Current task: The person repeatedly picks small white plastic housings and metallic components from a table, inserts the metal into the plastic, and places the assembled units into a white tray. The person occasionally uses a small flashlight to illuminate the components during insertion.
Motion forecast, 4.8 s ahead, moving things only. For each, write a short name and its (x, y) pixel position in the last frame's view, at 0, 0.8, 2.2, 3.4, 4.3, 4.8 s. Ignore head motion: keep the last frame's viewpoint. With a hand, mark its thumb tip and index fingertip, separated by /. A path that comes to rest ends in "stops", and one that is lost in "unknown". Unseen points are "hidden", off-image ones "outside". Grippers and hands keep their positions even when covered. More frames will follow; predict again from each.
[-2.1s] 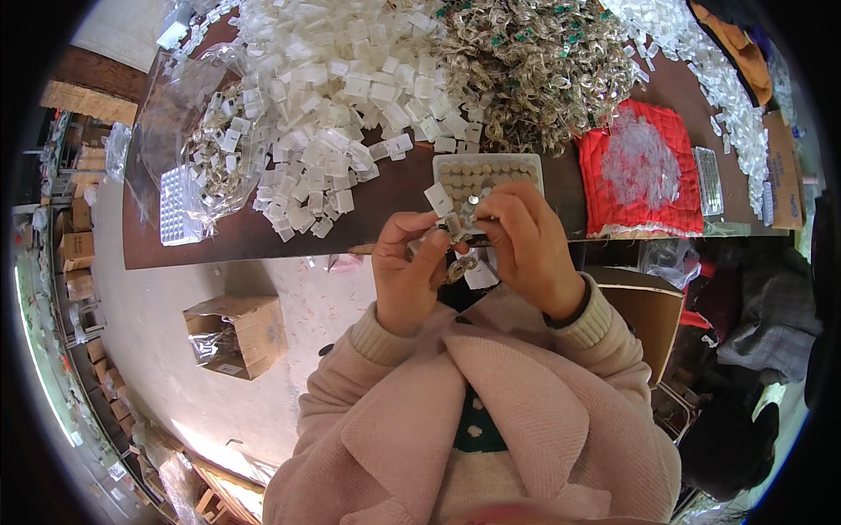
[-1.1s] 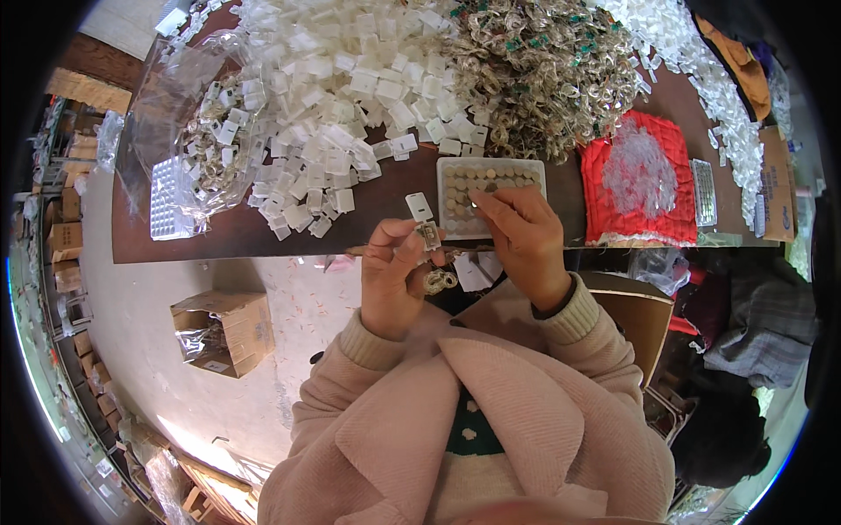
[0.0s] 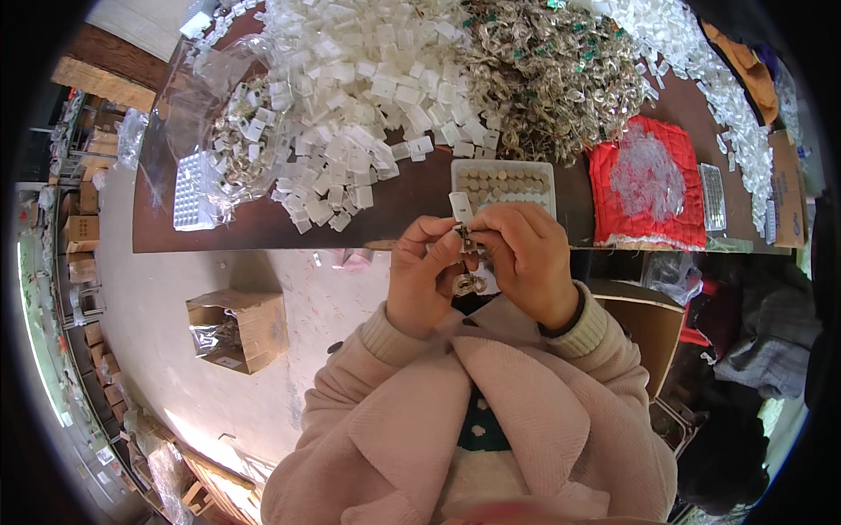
white plastic battery housing with LED wire: (463, 219) (482, 239) (526, 248) (472, 254) hidden hidden
left hand: (448, 237)/(451, 227) (461, 238)/(474, 232) (512, 248)/(520, 238) (461, 249)/(459, 236) (382, 197)/(384, 187) (400, 207)/(411, 192)
right hand: (486, 231)/(481, 223) (490, 230)/(490, 213) (614, 208)/(619, 197) (494, 250)/(488, 243) (423, 149)/(418, 142) (427, 197)/(415, 187)

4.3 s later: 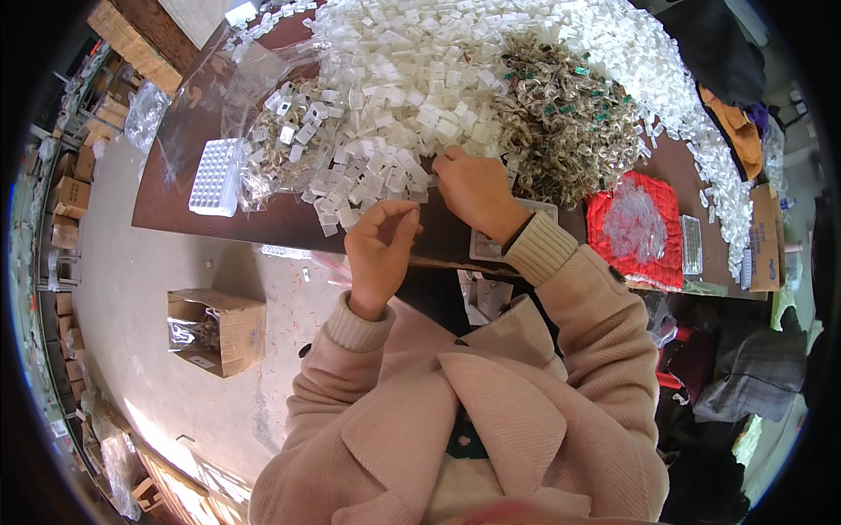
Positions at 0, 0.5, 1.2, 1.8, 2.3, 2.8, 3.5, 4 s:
white hinged plastic housing: hidden (439, 221) (441, 227) (408, 210) (452, 240) (464, 248) (455, 236) (462, 246)
coiled LED wire with circuit board: hidden hidden hidden (473, 128) (473, 252) (476, 259) (492, 257) (486, 259)
left hand: (411, 214)/(414, 206) (428, 225)/(436, 214) (438, 239)/(441, 229) (422, 234)/(405, 209) (454, 262)/(444, 234) (465, 267)/(455, 243) (467, 256)/(450, 232) (472, 266)/(461, 245)
right hand: (447, 179)/(444, 172) (456, 218)/(448, 208) (478, 57)/(482, 52) (479, 130)/(474, 120) (481, 266)/(485, 248) (487, 281)/(487, 255) (504, 256)/(511, 241) (498, 260)/(501, 246)

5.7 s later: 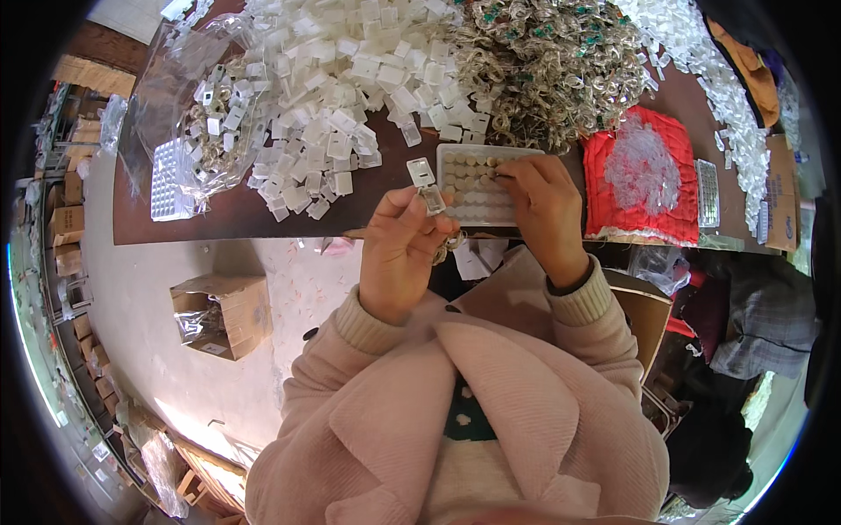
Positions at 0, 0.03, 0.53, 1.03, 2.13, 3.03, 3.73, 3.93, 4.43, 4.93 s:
white hinged plastic housing: (426, 185) (427, 185) (448, 196) (450, 198) (431, 204) (450, 206) (460, 227) (464, 227) (500, 237) (506, 242)
coiled LED wire with circuit board: (443, 248) (444, 248) (452, 254) (449, 258) (423, 263) (433, 271) (453, 274) (459, 273) (490, 280) (491, 278)
left hand: (410, 204)/(414, 193) (411, 205)/(415, 192) (433, 222)/(432, 204) (439, 226)/(437, 207) (414, 219)/(419, 210) (430, 221)/(439, 213) (439, 221)/(463, 205) (440, 224)/(470, 208) (483, 230)/(497, 220) (491, 235)/(499, 219)
right hand: (512, 179)/(505, 165) (512, 180)/(505, 166) (480, 216)/(477, 202) (471, 221)/(465, 209) (500, 189)/(489, 173) (471, 211)/(465, 185) (475, 244)/(471, 236) (483, 245)/(480, 232) (603, 196)/(610, 182) (618, 196)/(618, 188)

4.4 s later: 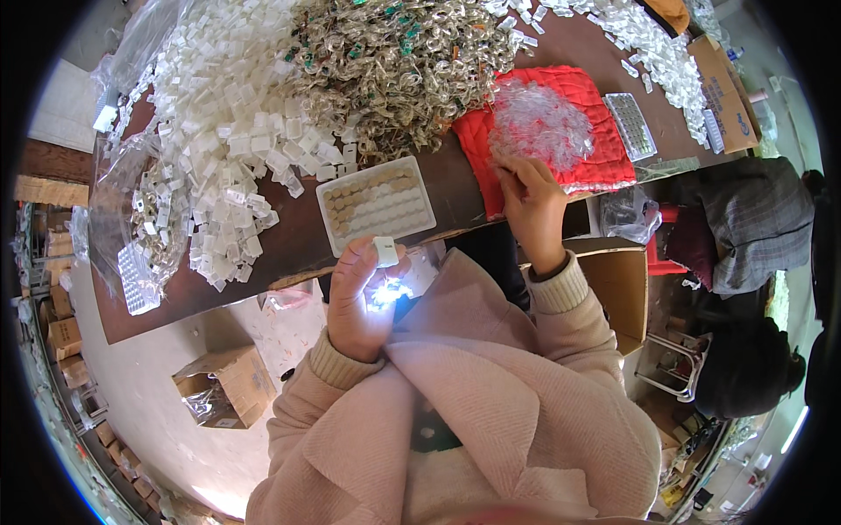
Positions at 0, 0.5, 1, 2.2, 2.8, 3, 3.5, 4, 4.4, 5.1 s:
white hinged plastic housing: (385, 251) (396, 253) (406, 257) (363, 243) (374, 247) (382, 247) (365, 259) (351, 258) (336, 259) (332, 267)
coiled LED wire with circuit board: (388, 293) (393, 291) (395, 298) (362, 277) (373, 287) (382, 288) hidden hidden hidden hidden
coiled LED wire with circuit board: hidden hidden hidden hidden (491, 141) (471, 149) (419, 201) (380, 239) (367, 237) (393, 234)
left hand: (364, 251)/(379, 236) (377, 252)/(385, 234) (386, 257)/(396, 240) (349, 245)/(359, 224) (368, 246)/(380, 233) (387, 250)/(396, 235) (391, 253)/(388, 233) (364, 249)/(367, 235) (348, 246)/(352, 235) (277, 217)/(279, 212)
right hand: (496, 173)/(496, 157) (518, 166)/(515, 158) (514, 178)/(510, 171) (443, 154)/(448, 135) (488, 151)/(496, 143) (489, 172)/(495, 163) (410, 247)/(398, 219) (392, 248)/(384, 220) (384, 243)/(373, 223) (400, 236)/(391, 225)

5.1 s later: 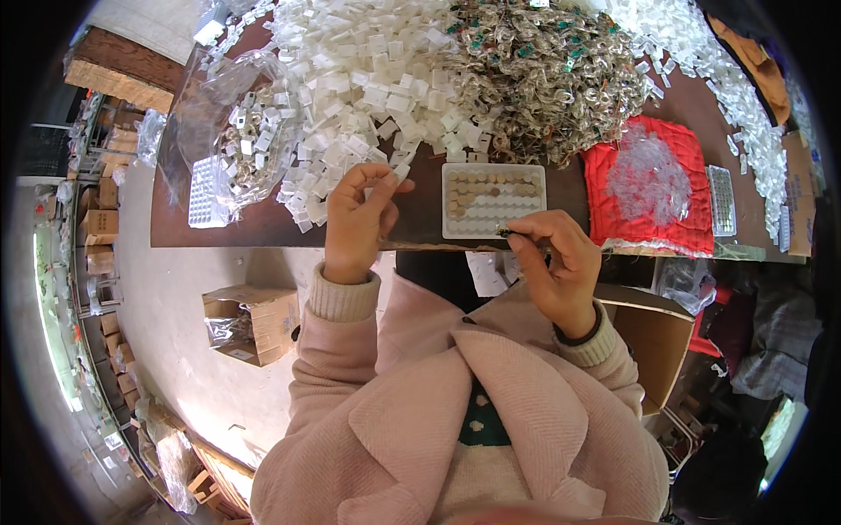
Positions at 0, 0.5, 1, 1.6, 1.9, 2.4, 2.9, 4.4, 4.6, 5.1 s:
white hinged plastic housing: (445, 246) (440, 251) (426, 246) (410, 253) (411, 249) (411, 252) hidden hidden hidden hidden
white hinged plastic housing: (399, 172) (471, 217) (459, 212) (432, 221) (430, 211) (431, 217) (388, 212) (436, 213) stops
coiled LED wire with circuit board: (513, 235) (486, 230) (480, 232) (458, 243) (493, 254) (479, 247) (416, 258) (439, 276) stops
left hand: (391, 179)/(394, 175) (474, 245)/(466, 224) (458, 244)/(448, 213) (446, 252)/(423, 235) (442, 243)/(422, 226) (436, 247)/(416, 229) (386, 228)/(383, 216) (424, 235)/(427, 224) stops
right hand: (517, 239)/(515, 225) (492, 239)/(489, 220) (492, 239)/(492, 223) (472, 257)/(464, 234) (467, 257)/(462, 228) (467, 251)/(488, 233) (518, 215)/(516, 202) (456, 242)/(435, 228) (471, 212)/(452, 192) (454, 219)/(447, 208)

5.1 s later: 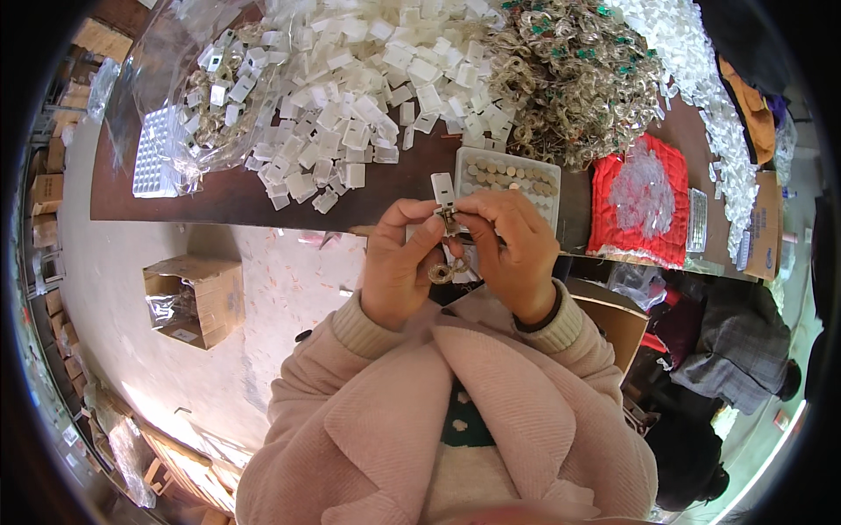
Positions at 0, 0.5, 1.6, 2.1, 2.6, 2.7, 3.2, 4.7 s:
white hinged plastic housing: (444, 199) (453, 204) (485, 240) (475, 236) (491, 247) (495, 249) (505, 249) (416, 213)
coiled LED wire with circuit board: (445, 270) (452, 276) (466, 294) (453, 285) (474, 296) (478, 294) (492, 299) (437, 272)
left hand: (428, 221)/(431, 209) (438, 230)/(439, 216) (458, 230)/(475, 220) (449, 228)/(467, 219) (476, 241)/(488, 231) (480, 241)/(490, 230) (492, 243)/(494, 232) (429, 211)/(432, 209)
right hand: (471, 212)/(470, 201) (480, 223)/(478, 211) (499, 258)/(508, 245) (496, 256)/(498, 246) (604, 225)/(607, 212) (606, 224)/(609, 213) (563, 235)/(562, 225) (542, 137)/(535, 129)

